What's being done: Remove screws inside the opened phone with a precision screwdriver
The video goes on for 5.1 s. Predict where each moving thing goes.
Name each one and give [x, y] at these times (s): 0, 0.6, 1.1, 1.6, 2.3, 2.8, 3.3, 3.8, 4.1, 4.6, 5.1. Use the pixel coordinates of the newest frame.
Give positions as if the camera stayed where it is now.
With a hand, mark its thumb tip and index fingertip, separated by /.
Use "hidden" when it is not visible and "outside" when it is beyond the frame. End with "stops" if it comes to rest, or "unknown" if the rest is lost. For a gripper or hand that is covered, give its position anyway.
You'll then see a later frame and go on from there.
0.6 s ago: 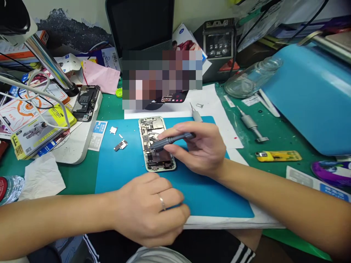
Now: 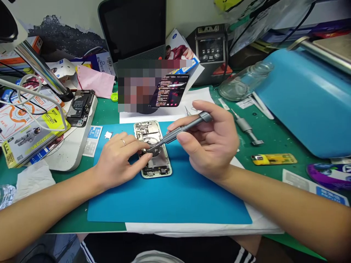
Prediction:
dark gray precision screwdriver: [177, 132] [177, 132] [177, 133] [175, 133] [173, 133] [172, 132] [173, 131] [175, 130] [174, 131] [174, 131] [183, 146]
left hand: [151, 154]/[150, 150] [149, 152]/[149, 151] [149, 151]/[149, 151] [150, 152]/[148, 152] [150, 152]/[148, 152] [150, 152]/[148, 151] [150, 152]/[148, 152] [149, 150]/[149, 151] [149, 150]/[149, 151] [152, 153]/[149, 147] [148, 164]/[149, 147]
right hand: [178, 135]/[189, 104] [176, 136]/[187, 106] [176, 136]/[186, 106] [174, 135]/[184, 107] [170, 137]/[186, 106] [171, 137]/[185, 105] [173, 137]/[187, 104] [174, 136]/[191, 103] [174, 137]/[190, 104] [176, 138]/[189, 104] [176, 154]/[203, 127]

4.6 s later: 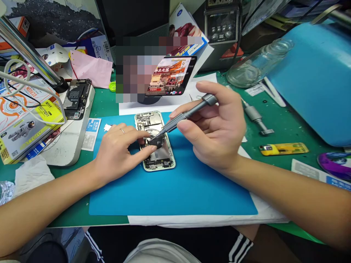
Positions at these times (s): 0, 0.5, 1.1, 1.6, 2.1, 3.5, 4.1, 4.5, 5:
dark gray precision screwdriver: [181, 118] [198, 135] [174, 151] [169, 154] [166, 157] hidden hidden [167, 158] [167, 160]
left hand: [154, 145]/[151, 140] [150, 157]/[151, 139] [152, 157]/[151, 143] [152, 157]/[152, 144] [151, 157]/[150, 144] [151, 156]/[151, 145] [152, 157]/[151, 144] [143, 143]/[147, 144] [141, 141]/[147, 145]
right hand: [181, 127]/[199, 87] [182, 145]/[221, 110] [169, 158]/[171, 140] [168, 161]/[162, 145] [175, 169]/[161, 164] [171, 165]/[160, 163] [170, 162]/[159, 161] [168, 164]/[158, 157] [165, 169]/[166, 159]

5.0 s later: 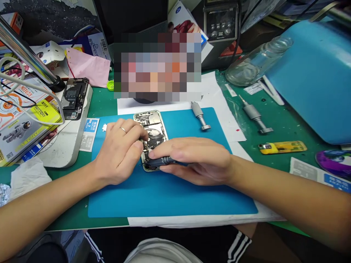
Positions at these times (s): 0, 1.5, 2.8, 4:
dark gray precision screwdriver: [167, 161] [183, 124] [181, 125] [175, 130]
left hand: [140, 141]/[146, 145] [148, 142]/[148, 142] [149, 143]/[147, 144] [153, 147]/[149, 148]
right hand: [165, 169]/[166, 160] [174, 132]/[209, 103] [173, 134]/[201, 104] [170, 141]/[192, 108]

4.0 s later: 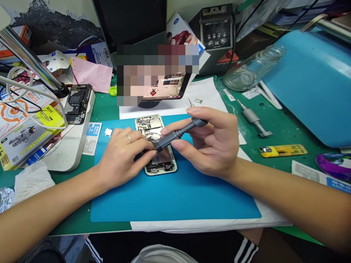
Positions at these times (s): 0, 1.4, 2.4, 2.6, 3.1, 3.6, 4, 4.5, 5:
dark gray precision screwdriver: [177, 134] [160, 158] [163, 151] [163, 151] [162, 152] [157, 155] [155, 158] [152, 163] [151, 165]
left hand: [155, 151]/[151, 152] [136, 146]/[140, 144] [138, 147]/[141, 146] [138, 146]/[142, 146] [137, 145]/[141, 146] [139, 146]/[142, 147] [139, 146]/[141, 147] [137, 147]/[139, 149] [138, 148]/[139, 149]
right hand: [172, 145]/[193, 114] [162, 163]/[180, 147] [159, 158]/[168, 137] [159, 158]/[169, 138] [159, 160]/[167, 140] [155, 163]/[161, 146] [155, 165]/[157, 149] [155, 170]/[149, 158] [158, 171]/[147, 163]

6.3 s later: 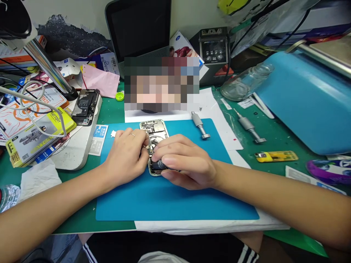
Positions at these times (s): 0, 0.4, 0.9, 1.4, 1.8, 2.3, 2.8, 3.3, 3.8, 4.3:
right hand: [164, 173]/[160, 166] [164, 172]/[160, 164] [168, 170]/[161, 157] [168, 170]/[161, 165] [169, 169]/[161, 166] [167, 166]/[160, 157] [164, 170]/[159, 159] [165, 168]/[159, 157] [163, 168]/[156, 159] [161, 170]/[155, 163]

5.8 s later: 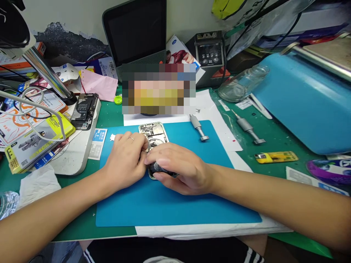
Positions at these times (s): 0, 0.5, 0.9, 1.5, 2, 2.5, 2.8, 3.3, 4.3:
dark gray precision screwdriver: [157, 167] [157, 167] [157, 167] [157, 166] [157, 167] [158, 167] [157, 166] [157, 168] [174, 165]
right hand: [157, 175]/[153, 163] [157, 174]/[154, 162] [158, 174]/[154, 162] [160, 173]/[155, 161] [160, 176]/[154, 163] [161, 177]/[154, 162] [162, 173]/[153, 163] [162, 173]/[154, 166] [160, 168]/[161, 157]

